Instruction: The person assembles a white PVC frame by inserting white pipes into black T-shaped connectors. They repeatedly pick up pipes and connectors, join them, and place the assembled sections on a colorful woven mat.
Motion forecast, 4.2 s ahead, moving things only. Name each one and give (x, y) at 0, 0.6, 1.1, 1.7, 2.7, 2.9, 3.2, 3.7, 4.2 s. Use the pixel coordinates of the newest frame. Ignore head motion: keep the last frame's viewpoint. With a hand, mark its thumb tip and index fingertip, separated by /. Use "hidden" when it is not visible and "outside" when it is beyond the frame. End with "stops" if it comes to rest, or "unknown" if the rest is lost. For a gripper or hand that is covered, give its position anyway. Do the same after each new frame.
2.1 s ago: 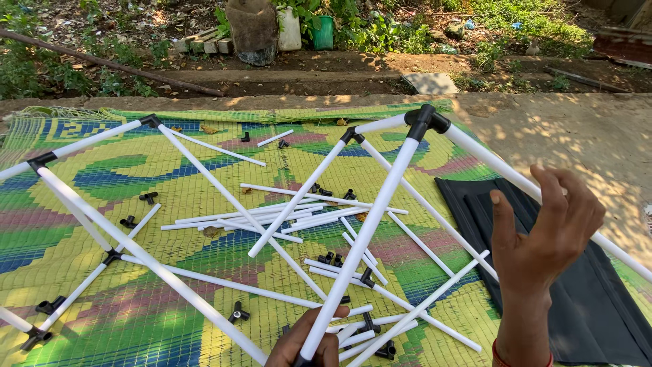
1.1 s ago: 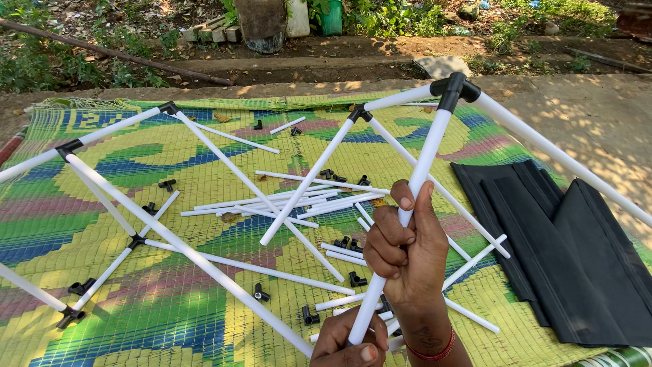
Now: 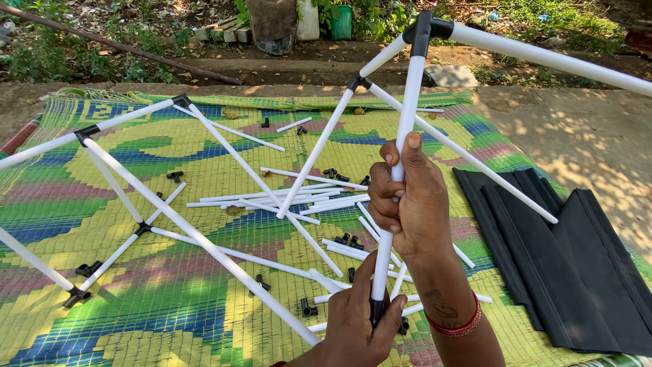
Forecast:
short white pipe: (398, 178) (399, 170) (378, 199) (358, 236) (386, 233) (387, 241) (396, 245) (360, 279) (354, 294)
short white pipe: (331, 287) (364, 315) (318, 267) (344, 217) (342, 265) (334, 263) (326, 257) (323, 254) hidden
black T-shaped connector: (377, 311) (343, 260) (319, 187) (333, 136) (371, 160) (378, 164) (379, 173) (389, 165) (378, 222)
black corner connector: (425, 30) (419, 56) (380, 88) (361, 118) (387, 121) (403, 125) (410, 135) (423, 120) (413, 175)
long white pipe: (555, 60) (568, 101) (543, 118) (517, 153) (552, 196) (572, 215) (583, 236) (601, 218) (577, 270)
short white pipe: (383, 57) (386, 76) (354, 107) hidden (355, 130) (370, 122) (385, 117) (395, 96) (395, 124)
long white pipe: (461, 153) (437, 184) (427, 199) (431, 224) (436, 212) (436, 200) (446, 193) (449, 180) (439, 177)
short white pipe with black connector: (315, 153) (312, 143) (295, 178) hidden (297, 199) (302, 182) (314, 158) (312, 135) (310, 137)
left hand: (400, 302)/(379, 254) (360, 283)/(358, 230) (323, 183)/(338, 198) (347, 126)/(382, 158) (413, 150)/(400, 174) (422, 164)/(398, 175) (416, 159)/(398, 178) (431, 153)/(409, 170) (418, 215)/(404, 212)
right hand: (425, 135)/(392, 164) (412, 126)/(391, 149) (384, 157)/(363, 174) (365, 186)/(342, 194) (387, 216)/(368, 223) (399, 217)/(375, 237) (391, 224)/(380, 239) (357, 261)/(350, 279) (454, 229)/(459, 226)

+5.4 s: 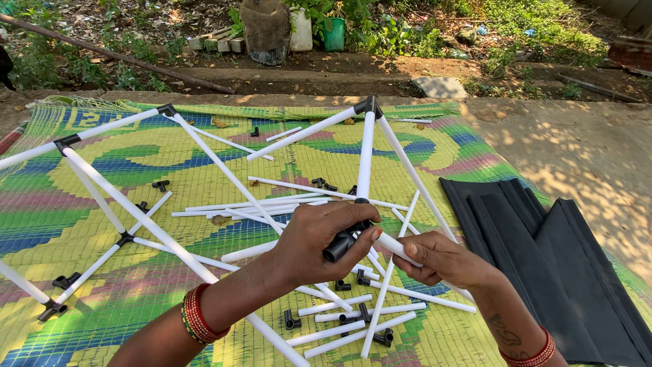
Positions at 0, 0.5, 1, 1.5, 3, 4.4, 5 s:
short white pipe: (267, 248) (244, 258) (239, 268) (244, 266) (291, 271) (156, 198) (310, 203)
black T-shaped connector: (340, 246) (304, 245) (297, 273) (283, 312) (319, 353) (243, 258) (208, 239)
black corner connector: (363, 216) (326, 213) (324, 241) (317, 275) (357, 331) (275, 208) (244, 223)
long white pipe: (433, 269) (429, 311) (400, 254) stops
short white pipe: (367, 155) (340, 155) (337, 174) (339, 189) (404, 212) (309, 144) (326, 183)
long white pipe: (418, 183) (411, 192) (398, 197) (421, 187) (604, 141) (558, 282) (407, 310)
short white pipe with black connector: (302, 135) (287, 140) (284, 147) (298, 131) (509, 49) hidden hidden
left hand: (374, 232)/(375, 218) (341, 229)/(343, 213) (337, 258)/(337, 240) (327, 293)/(326, 275) (372, 347)/(355, 299) (292, 241)/(307, 218) (266, 240)/(259, 216)
right hand: (409, 244)/(401, 268) (340, 297)/(350, 291) (340, 274)/(345, 263) (395, 159)/(395, 153) (566, 152)/(557, 175) (479, 269)/(485, 270) (341, 301)/(347, 289)

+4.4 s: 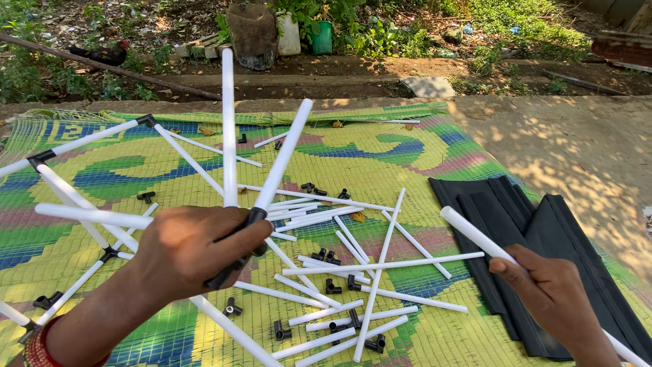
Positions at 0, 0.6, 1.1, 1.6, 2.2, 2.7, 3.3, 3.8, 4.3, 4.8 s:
short white pipe: (122, 219) (289, 213) (319, 320) (359, 327) (399, 328) (358, 335) hidden hidden hidden hidden
black T-shaped connector: (219, 275) (183, 257) (216, 325) (234, 332) (230, 315) (243, 286) (294, 353) (306, 301) (314, 265) (329, 309)
black corner connector: (252, 222) (221, 238) (256, 318) (271, 322) (266, 306) (275, 275) (327, 349) (332, 294) (335, 255) (344, 293)
short white pipe: (284, 155) (305, 193) (360, 298) (358, 283) (363, 280) (343, 253) (365, 335) (359, 365) (336, 323) hidden
long white pipe: (540, 283) (403, 319) (363, 238) stops
medium white pipe: (229, 133) hidden hidden hidden hidden hidden (241, 306) (245, 316) (251, 271) (252, 281)
left hand: (271, 255)/(284, 231) (245, 254)/(236, 230) (276, 338)/(271, 311) (275, 331)/(285, 308) (271, 321)/(264, 295) (292, 298)/(290, 277) outside/(331, 351) outside (340, 282)/(346, 244) (329, 312)/(361, 254)
right hand: (467, 269)/(473, 269) (333, 307)/(338, 294) (319, 328)/(323, 301) (341, 342)/(345, 316) (387, 322)/(381, 308) (328, 338)/(334, 329) (348, 347)/(356, 321) outside/(376, 362) (335, 330)/(346, 325) (343, 300)/(348, 270)

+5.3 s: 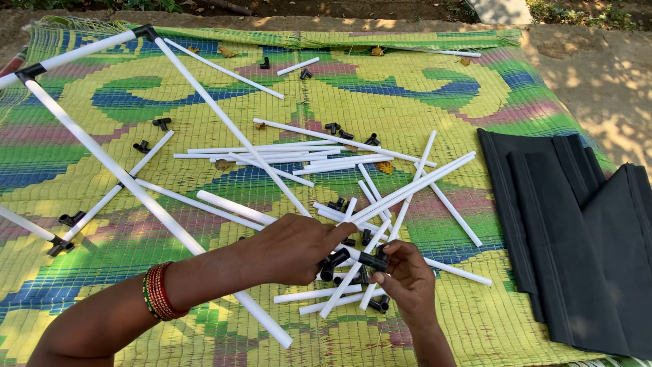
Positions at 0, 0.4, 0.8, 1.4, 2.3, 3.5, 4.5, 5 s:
black corner connector: (371, 261) (384, 276) (420, 311) (345, 264) hidden hidden hidden hidden
medium white pipe: (275, 223) (277, 229) (236, 227) (286, 234) (252, 299) stops
long white pipe: (157, 211) (157, 211) (157, 211) (157, 211) (157, 211) (93, 223) (133, 219) (114, 198)
long white pipe: (244, 143) (244, 143) (244, 143) (244, 143) (244, 143) (156, 84) (140, 91) (136, 81)
branched white pipe section with black connectors: (124, 180) (124, 180) (124, 180) (124, 180) (124, 180) (76, 143) (78, 158) (8, 155)
left hand: (313, 267)/(346, 235) (331, 268)/(331, 248) (311, 261)/(297, 249) (305, 271)/(303, 274) (103, 228)/(96, 192) (78, 226)/(73, 176) (114, 206)/(96, 172) (134, 237)/(134, 182)
right hand: (374, 275)/(383, 250) (363, 277)/(373, 263) (409, 305)/(441, 315) (336, 273)/(340, 258) (312, 210)/(318, 196) (280, 190)/(283, 196) (263, 191)/(264, 198) (268, 185)/(267, 192)

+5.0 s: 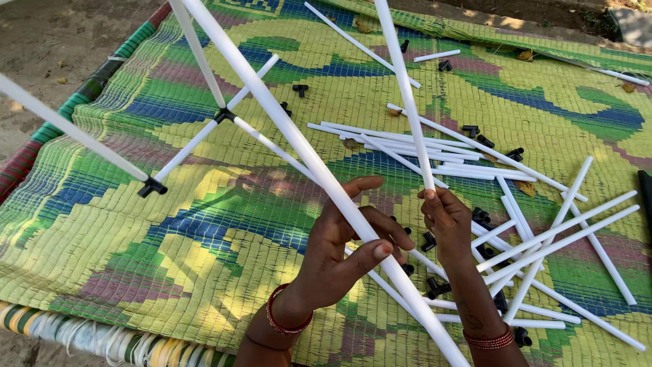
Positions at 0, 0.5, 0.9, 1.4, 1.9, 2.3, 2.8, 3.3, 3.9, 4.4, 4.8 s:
long white pipe: (328, 183) (366, 126) (328, 104) (338, 102) (373, 97) (380, 111) (378, 109) (372, 109) (391, 124) (398, 124) (391, 133)
long white pipe: (399, 66) outside outside outside (650, 143) (648, 146) (601, 153) (565, 169) (597, 151) (566, 186) (580, 194)
branched white pipe section with black connectors: (224, 114) (345, 67) (447, 27) (503, 51) stops
left hand: (388, 241)/(376, 177) (384, 206)/(385, 167) (358, 195)/(364, 174) (351, 187)/(366, 173) (370, 186)/(373, 180) (377, 199)/(380, 203) (375, 200)/(376, 205) (370, 202)/(370, 208) (384, 207)/(386, 213) (393, 203)/(389, 207) (389, 201)/(389, 205)
right hand: (431, 192)/(420, 197) (592, 208)/(582, 208) outside/(648, 227) (649, 233)/(612, 230) (587, 260)/(549, 276) (567, 251)/(536, 264) (550, 258)/(522, 278) (528, 268)/(502, 289) (521, 259)/(501, 259) (532, 263)/(506, 265) (552, 272)/(537, 293)

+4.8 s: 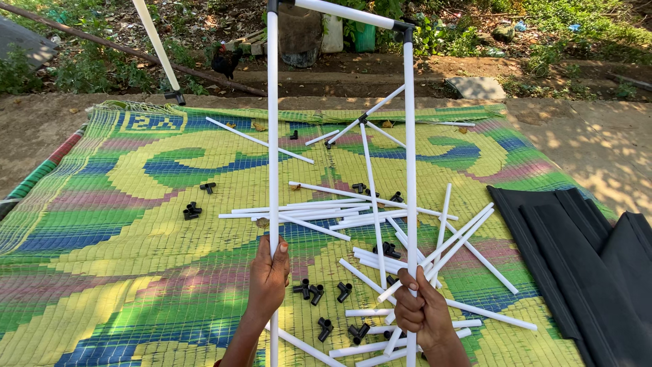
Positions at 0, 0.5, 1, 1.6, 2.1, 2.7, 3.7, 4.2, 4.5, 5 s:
long white pipe: (274, 192) (288, 203) (373, 148) (403, 170) (366, 247) (373, 237) (363, 236) (351, 222) (368, 227) (392, 245)
long white pipe: (412, 202) (443, 173) (648, 127) (457, 218) (366, 309) (352, 324) (325, 321) stops
short white pipe with two black connectors: (343, 12) (340, 4) (321, 35) (299, 72) (231, 254) (243, 260) (240, 263) (234, 251) (235, 250) (246, 252)
L-shaped white pipe section with black connectors: hidden (250, 33) (294, 44) (342, 56) (260, 204) (260, 197) (254, 198) (245, 180) (283, 178) (283, 178)
left hand: (284, 246)/(287, 250) (297, 247)/(303, 254) (345, 247)/(333, 221) (237, 218)/(248, 215) (222, 236)/(238, 240) (249, 244)/(257, 244) (245, 245)/(254, 244) (239, 232)/(248, 231) (239, 231)/(250, 229) (251, 233)/(261, 233)
right hand: (421, 266)/(414, 287) (438, 258)/(435, 261) (569, 221)/(553, 223) (495, 231)/(501, 223) (425, 320)/(420, 305) (436, 350)/(430, 346) (415, 344)/(416, 323) (324, 227)/(328, 213) (325, 227)/(330, 220) (349, 242)/(352, 233)

